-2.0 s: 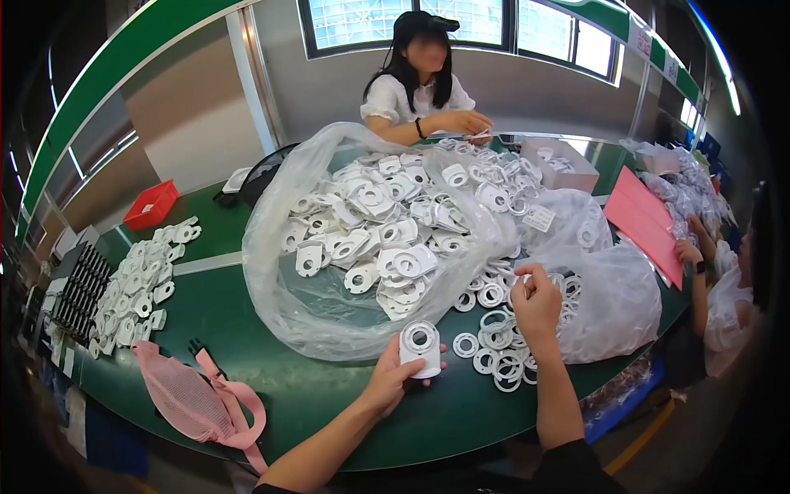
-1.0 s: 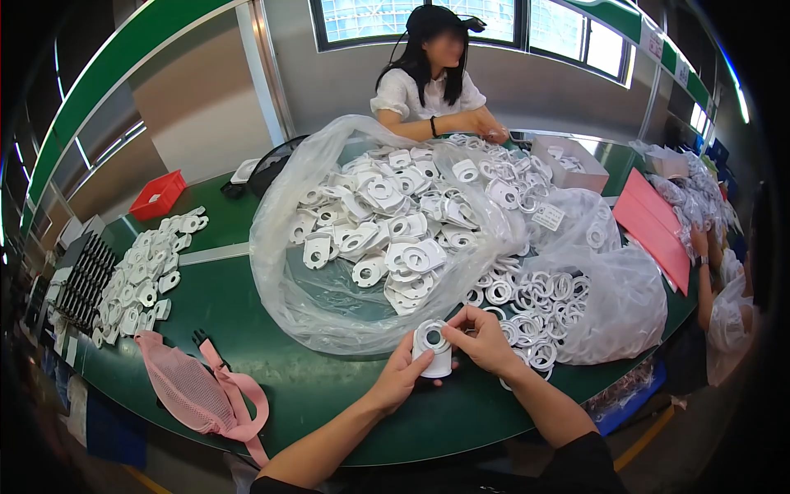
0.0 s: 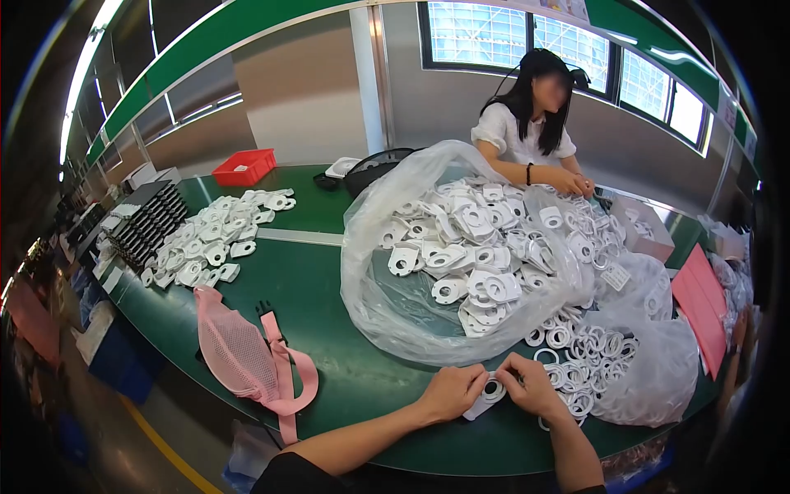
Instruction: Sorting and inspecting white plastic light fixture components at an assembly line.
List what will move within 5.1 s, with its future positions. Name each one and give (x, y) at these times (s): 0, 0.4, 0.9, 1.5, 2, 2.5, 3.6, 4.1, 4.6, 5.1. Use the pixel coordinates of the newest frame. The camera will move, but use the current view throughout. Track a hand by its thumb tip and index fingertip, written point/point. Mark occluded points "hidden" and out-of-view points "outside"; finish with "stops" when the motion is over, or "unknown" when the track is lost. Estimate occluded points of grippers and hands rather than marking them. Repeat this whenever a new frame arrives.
white plastic plate with round hole: (485, 395) (491, 378) (502, 387) (493, 386) (491, 392) (494, 369) hidden hidden hidden hidden
white plastic plate with round hole: (402, 261) (402, 261) (402, 261) (402, 261) (402, 261) (402, 261) (402, 261) (397, 260) (476, 350) (480, 375)
thin white plastic ring: (491, 389) (493, 367) (501, 387) (493, 386) (490, 389) (496, 361) hidden hidden hidden hidden
flat white plastic ring: (524, 375) (524, 375) (524, 375) (524, 375) (524, 375) (524, 375) (524, 375) (524, 375) (527, 351) (482, 363)
left hand: (485, 376)/(479, 380) (486, 366)/(487, 368) (484, 366)/(486, 370) (488, 373)/(483, 371) (489, 378)/(482, 381) (495, 382)/(488, 359) (341, 229)/(347, 226) (404, 277)/(395, 275) (437, 308)/(488, 332) (481, 363)/(494, 362)
right hand: (501, 374)/(505, 375) (510, 357)/(504, 361) (509, 369)/(503, 372) (502, 371)/(502, 369) (499, 374)/(499, 374) (511, 356)/(509, 357) (504, 366)/(505, 362) (542, 343)/(544, 337) (520, 370)/(532, 348) (540, 346)/(548, 338)

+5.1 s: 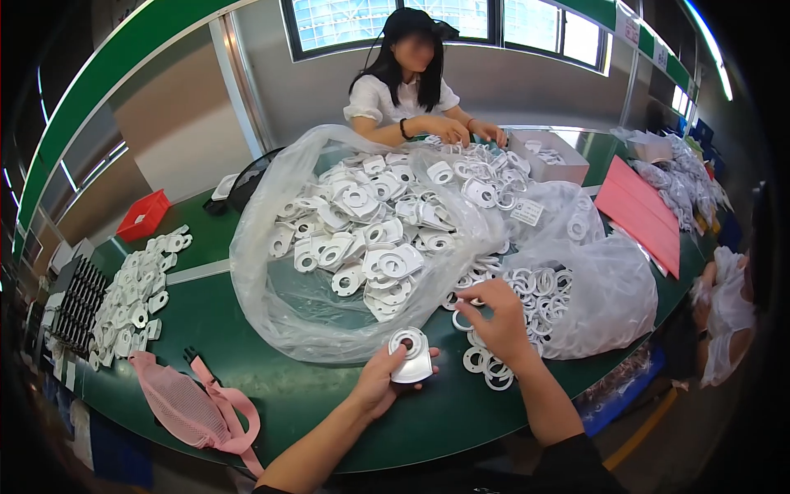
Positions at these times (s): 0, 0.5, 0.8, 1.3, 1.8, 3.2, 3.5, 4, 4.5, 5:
white plastic plate with round hole: (410, 356) (410, 350) (411, 349) (414, 351) (423, 359) (441, 346) (447, 351) (440, 364) (428, 363) (420, 339)
flat white plastic ring: (406, 345) (409, 339) (412, 338) (415, 340) (428, 353) hidden hidden hidden hidden hidden
thin white plastic ring: (465, 317) (437, 308) (413, 337) (415, 338) (428, 353) (440, 343) (449, 350) (441, 365) (423, 363) (414, 333)
left hand: (404, 345)/(420, 339) (414, 358)/(416, 335) (413, 367)/(414, 335) (416, 361)/(418, 334) (433, 367)/(427, 343) (425, 337)/(433, 345) (434, 341)/(438, 351) (429, 355)/(445, 359) (413, 355)/(412, 358) (417, 360)/(409, 343)
right hand: (459, 311)/(466, 300) (452, 332)/(448, 319) (441, 350)/(429, 344) (446, 348)/(429, 346) (433, 343)/(428, 337) (446, 323)/(439, 323) (452, 327)/(447, 327) (440, 347)/(439, 348) (427, 352)/(427, 346) (426, 326)/(424, 328)

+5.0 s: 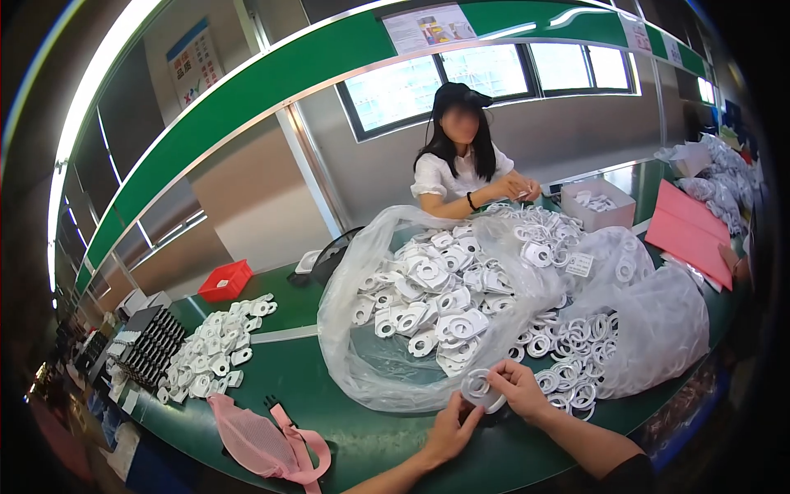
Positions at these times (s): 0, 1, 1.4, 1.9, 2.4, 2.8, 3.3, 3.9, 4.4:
white plastic plate with round hole: (483, 390) (479, 397) (489, 405) (332, 339) hidden hidden hidden hidden hidden
left hand: (480, 409)/(474, 396) (469, 405)/(475, 411) (483, 412)/(483, 407) (325, 356)/(339, 344) (450, 491)/(463, 488) outside outside outside outside

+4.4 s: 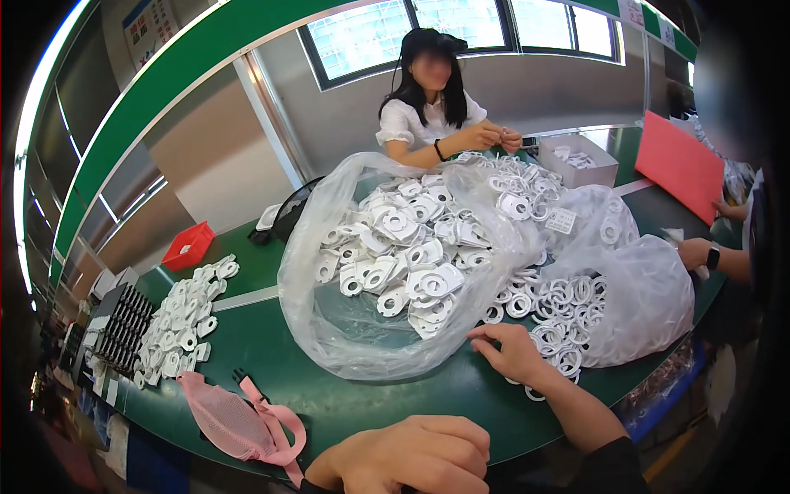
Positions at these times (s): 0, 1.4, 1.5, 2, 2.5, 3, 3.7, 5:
white plastic plate with round hole: (439, 282) (439, 282) (439, 282) (440, 278) (462, 361) (444, 370) (447, 365) (435, 356)
flat white plastic ring: hidden hidden hidden (518, 306) (458, 350) (442, 361) (448, 355) (434, 345)
thin white plastic ring: hidden hidden hidden hidden hidden hidden (535, 306) (434, 344)
left hand: outside outside/(487, 490) (425, 493)/(427, 481) (437, 288)/(420, 280) (441, 347)/(458, 342) (443, 362)/(451, 353) (457, 375)/(454, 348) (434, 357)/(438, 340)
right hand: (478, 345)/(474, 336) (475, 345)/(472, 340) (477, 343)/(475, 337) (517, 318)/(520, 291) (468, 363)/(470, 331) (530, 335)/(533, 327) (543, 297)/(543, 296) (471, 375)/(444, 354)

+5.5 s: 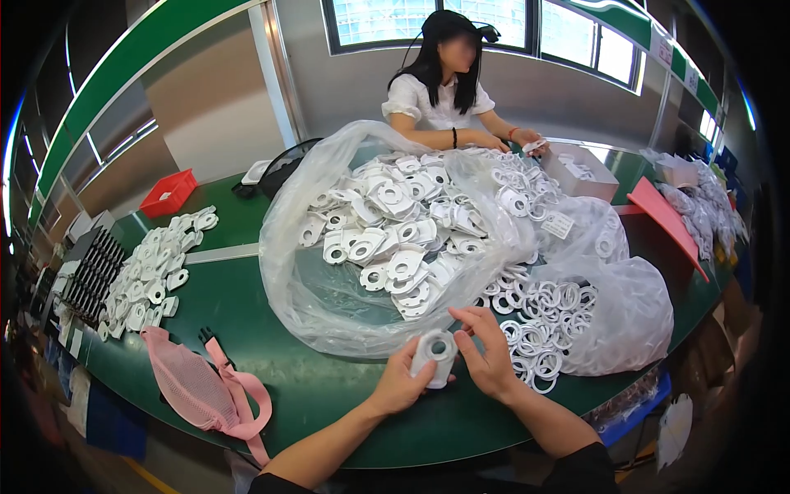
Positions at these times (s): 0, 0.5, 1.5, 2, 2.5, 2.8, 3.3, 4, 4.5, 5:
thin white plastic ring: (437, 347) (444, 363) (436, 357) (441, 363) (444, 357) (446, 359) (437, 357) (422, 339) hidden hidden
left hand: (438, 363)/(440, 338) (433, 356)/(434, 360) (421, 349)/(437, 348) (432, 357)/(442, 362) (433, 354)/(446, 356) (434, 352)/(444, 357) (431, 352)/(432, 352) (420, 357)/(420, 338) (169, 242)/(172, 241) (417, 284)/(404, 275)
right hand: (460, 337)/(454, 317) (447, 351)/(444, 347) (449, 343)/(446, 340) (448, 349)/(446, 346) (451, 345)/(445, 340) (451, 346)/(449, 340) (448, 344)/(449, 343) (442, 345)/(443, 335) (502, 304)/(504, 290) (494, 319)/(502, 309)

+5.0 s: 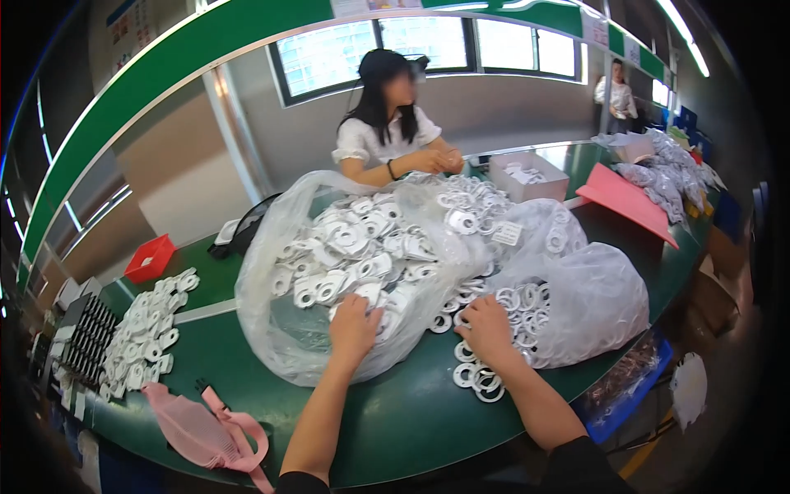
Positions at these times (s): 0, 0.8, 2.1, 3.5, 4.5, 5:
white plastic plate with round hole: (363, 298) (390, 372) (402, 380) (407, 373) (410, 388) (407, 397)
flat white plastic ring: hidden (463, 311) (401, 369) (406, 363) (412, 376) (410, 388)
thin white plastic ring: hidden hidden (479, 301) (405, 361) (412, 376) (410, 388)
left hand: (380, 314)/(368, 308) (359, 356)/(395, 355) (398, 373)/(408, 365) (415, 387)/(409, 358) (412, 391)/(414, 368) (397, 377)/(401, 386)
right hand: (459, 332)/(466, 321) (460, 321)/(465, 308) (484, 304)/(482, 295) (418, 355)/(415, 354) (409, 365)/(407, 358) (409, 375)/(413, 372)

